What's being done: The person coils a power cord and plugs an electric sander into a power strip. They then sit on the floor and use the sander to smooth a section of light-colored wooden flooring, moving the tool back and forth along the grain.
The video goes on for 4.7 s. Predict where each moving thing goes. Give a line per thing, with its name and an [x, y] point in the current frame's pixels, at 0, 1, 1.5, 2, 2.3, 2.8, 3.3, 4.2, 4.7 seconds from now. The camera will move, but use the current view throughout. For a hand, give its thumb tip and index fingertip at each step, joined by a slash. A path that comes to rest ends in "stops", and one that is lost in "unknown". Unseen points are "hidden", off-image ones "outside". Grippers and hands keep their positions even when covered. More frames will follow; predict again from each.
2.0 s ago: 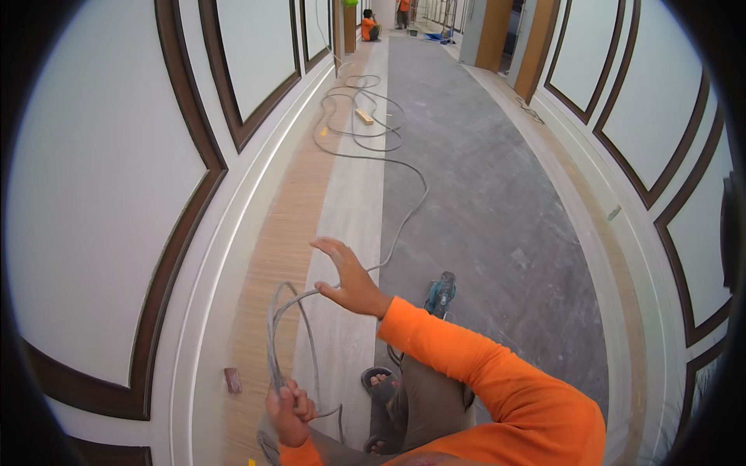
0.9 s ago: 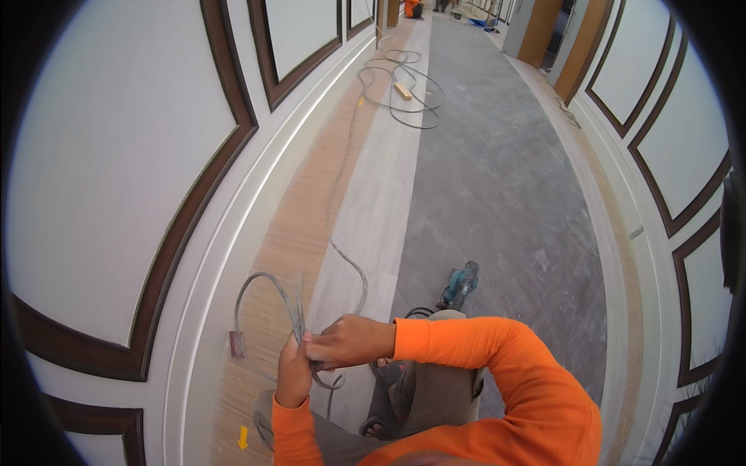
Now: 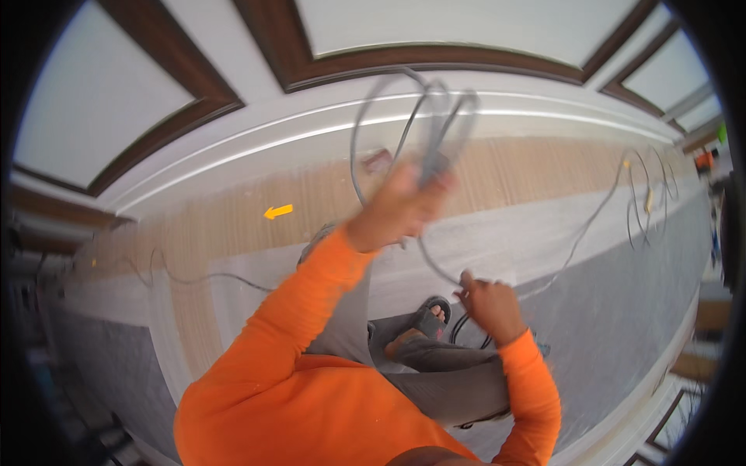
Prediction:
grey extension cord: [420, 140] [377, 118] [477, 242] [340, 111] [419, 157] [480, 263] [372, 126] [358, 181] [385, 137]
left hand: [453, 173]/[447, 190] [361, 170]/[363, 167] [488, 294]/[474, 277] [196, 163]/[226, 136] [443, 186]/[428, 165] [418, 273]/[426, 248] [314, 128]/[334, 95] [266, 214]/[280, 194] [418, 188]/[412, 146]
right hand: [457, 296]/[470, 285] [501, 249]/[507, 239] [479, 272]/[516, 258] [511, 255]/[516, 258] [428, 297]/[426, 287] [520, 236]/[545, 228] [455, 252]/[462, 246] [555, 208]/[559, 216] [446, 286]/[452, 272]

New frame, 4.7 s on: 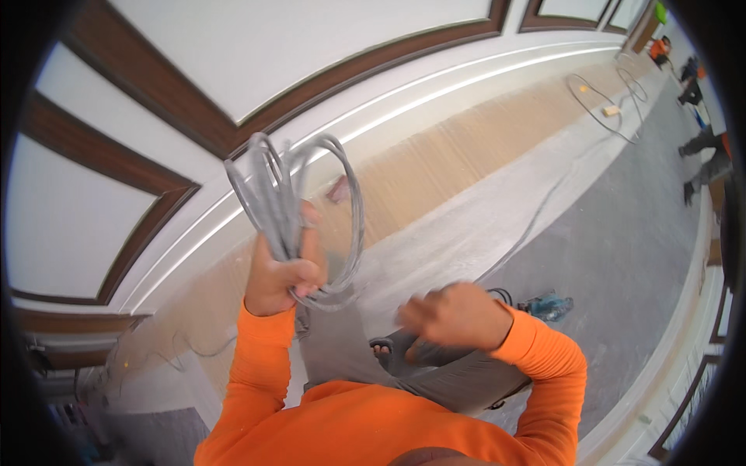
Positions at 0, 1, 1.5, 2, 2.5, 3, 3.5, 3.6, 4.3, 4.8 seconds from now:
grey extension cord: [291, 216] [232, 222] [401, 240] [303, 255] [246, 218] [417, 286] [219, 235] [219, 236] [415, 273] [273, 296]
left hand: [317, 273]/[315, 218] [145, 303]/[148, 282] [400, 319]/[396, 278] [195, 341]/[205, 321] [199, 219]/[212, 200] [368, 310]/[396, 300] [106, 315]/[89, 274] [119, 290]/[110, 219] [397, 322]/[413, 289] [171, 376]/[178, 349]
right hand: [410, 324]/[412, 310] [490, 218]/[500, 214] [410, 353]/[433, 339] [528, 179]/[543, 180] [390, 342]/[404, 325] [429, 278]/[461, 226] [512, 207]/[516, 204] [482, 223]/[484, 221] [406, 336]/[425, 295] [495, 167]/[493, 167]

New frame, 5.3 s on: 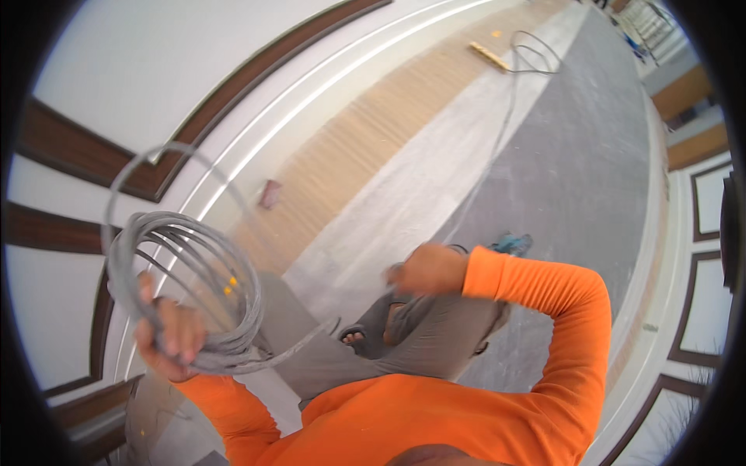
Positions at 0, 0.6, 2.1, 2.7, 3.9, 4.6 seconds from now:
grey extension cord: [186, 285] [385, 289] [251, 297] [269, 283] [256, 285] [292, 306]
left hand: [156, 311]/[167, 275] [328, 289]/[344, 274] [219, 341]/[221, 317] [289, 304]/[288, 289] [257, 315]/[253, 299] [268, 340]/[276, 315]
right hand: [405, 292]/[410, 281] [350, 281]/[355, 215] [434, 142]/[430, 129] [333, 315]/[328, 301] [352, 315]/[348, 306] [290, 233]/[278, 225]

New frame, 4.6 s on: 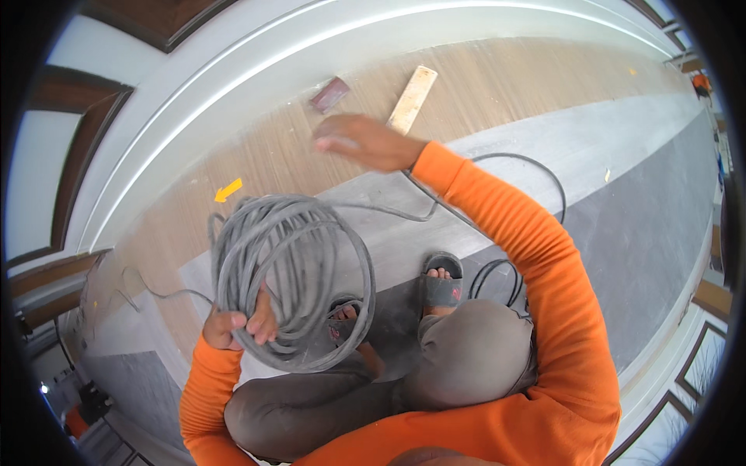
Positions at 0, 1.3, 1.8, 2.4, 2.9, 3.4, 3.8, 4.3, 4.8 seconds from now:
grey extension cord: [289, 277] [132, 354] [203, 318] [207, 310] [207, 310] [195, 299] [440, 288] stops
cream power strip: [413, 99] [551, 85] [530, 156] [513, 168] [503, 140] [492, 163] [475, 182] [450, 165] [450, 165]
teal electric sander: [556, 298] [556, 298] [556, 298] [556, 298] [556, 298] [556, 298] [556, 298] [556, 298] [552, 231]
left hand: [234, 317]/[262, 277] [154, 348]/[133, 343] [243, 307]/[221, 308] [311, 274]/[312, 262] [323, 251]/[332, 234] [283, 337]/[272, 333] [285, 353]/[284, 351] [283, 154]/[280, 157] [502, 249]/[493, 241]
right hand: [332, 162]/[319, 143] [547, 93]/[553, 65] [545, 167]/[531, 133] [525, 176]/[512, 146] [510, 147]/[501, 119] [489, 173]/[473, 156] [460, 218]/[456, 186] [556, 311]/[559, 320] [506, 264]/[521, 252]

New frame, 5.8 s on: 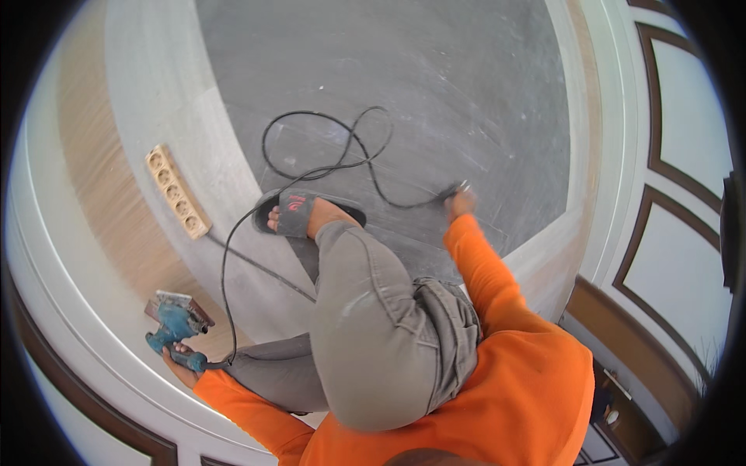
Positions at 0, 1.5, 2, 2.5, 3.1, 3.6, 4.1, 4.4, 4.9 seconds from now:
teal electric sander: [177, 325] [189, 349] [169, 356] [107, 349] [122, 95] [173, 42] [74, 155] [67, 194] [48, 197]
reddish-brown sanding block: [162, 308] [162, 308] [162, 308] [162, 308] [162, 308] [162, 308] [162, 308] [167, 289] [212, 306]
left hand: [161, 343]/[170, 343] [189, 365]/[191, 371] [180, 366]/[179, 373] [143, 344]/[124, 354] [290, 346]/[273, 321] [238, 388]/[237, 380] [173, 291]/[160, 295] [184, 294]/[166, 295] [200, 312]/[194, 309]
right hand: [462, 185]/[463, 188] [176, 161]/[178, 160] [175, 80]/[174, 76] [130, 183]/[146, 182] [212, 109]/[215, 85] [282, 70]/[270, 19] [143, 105]/[116, 92] [122, 141]/[107, 146] [63, 142]/[74, 135]

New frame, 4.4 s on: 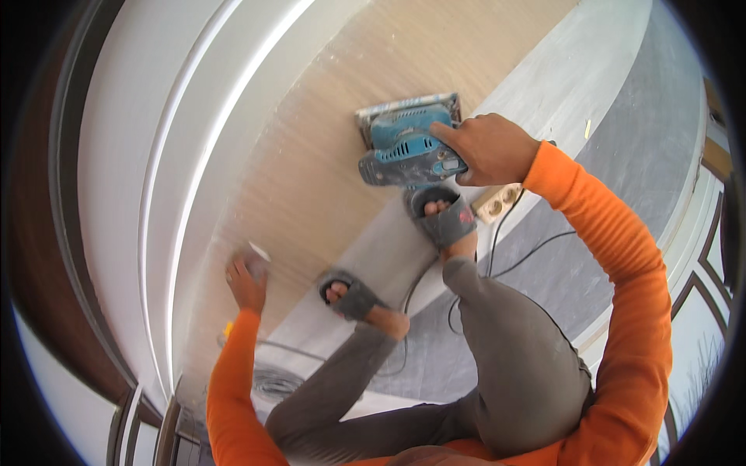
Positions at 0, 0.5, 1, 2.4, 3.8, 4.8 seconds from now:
teal electric sander: [408, 146] [419, 106] [419, 106] [419, 106] [424, 96] [410, 49]
reddish-brown sanding block: [255, 259] [282, 315] stops
left hand: [262, 274]/[241, 254] [266, 307]/[258, 295] [254, 309]/[249, 301] [255, 304]/[249, 297] [251, 303]/[246, 295] [422, 194]/[404, 176]
right hand: [465, 173]/[439, 130] outside/[394, 6] outside outside [442, 123]/[435, 131] [414, 112]/[426, 89]

